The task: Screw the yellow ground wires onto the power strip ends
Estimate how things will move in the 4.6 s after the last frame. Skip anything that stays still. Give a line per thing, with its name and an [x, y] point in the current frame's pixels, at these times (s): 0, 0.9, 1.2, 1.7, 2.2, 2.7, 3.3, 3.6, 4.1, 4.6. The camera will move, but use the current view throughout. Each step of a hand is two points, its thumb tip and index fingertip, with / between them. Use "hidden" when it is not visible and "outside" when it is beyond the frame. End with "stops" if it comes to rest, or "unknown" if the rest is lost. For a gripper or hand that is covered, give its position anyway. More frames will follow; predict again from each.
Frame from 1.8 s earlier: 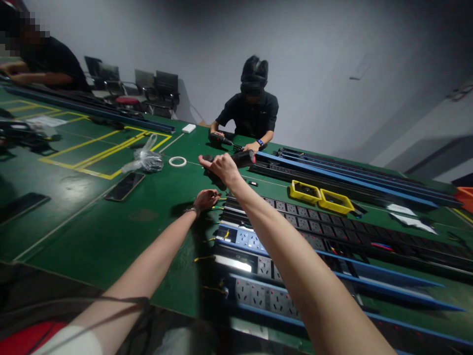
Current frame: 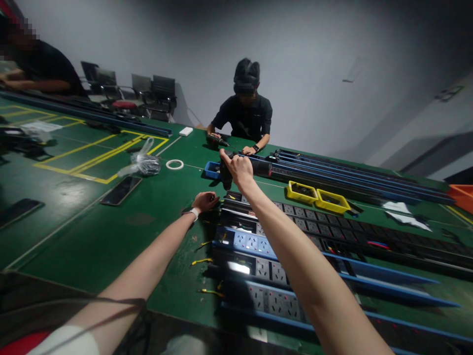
black cordless screwdriver: [239, 168] [239, 165] [240, 165] [250, 170] [248, 169] [248, 168] [244, 167] [235, 169] [230, 168] [240, 172]
left hand: [220, 198]/[214, 202] [220, 199]/[215, 201] [220, 199]/[215, 202] [219, 199]/[213, 203] [212, 192]/[208, 203] stops
right hand: [235, 163]/[222, 149] [232, 160]/[220, 149] [234, 160]/[223, 150] [245, 162]/[237, 149] [244, 161]/[236, 148] [243, 160]/[236, 148] [240, 160]/[233, 148] [232, 159]/[223, 147] [223, 164]/[212, 152] [234, 164]/[225, 151]

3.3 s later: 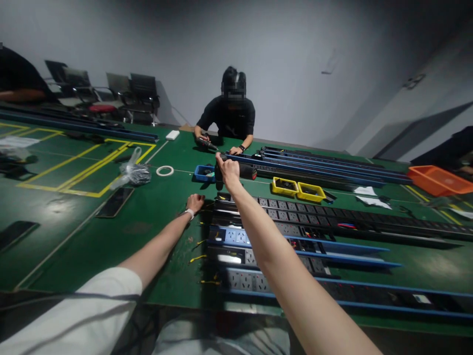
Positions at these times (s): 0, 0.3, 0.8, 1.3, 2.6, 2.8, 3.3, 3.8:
black cordless screwdriver: [231, 171] [222, 173] [218, 173] [227, 176] [236, 180] stops
right hand: [226, 165]/[219, 154] [219, 164]/[210, 154] [211, 170]/[200, 160] [221, 170]/[211, 158] [229, 174]/[220, 159] [229, 174]/[221, 161] [230, 171]/[221, 157] [230, 174]/[219, 157]

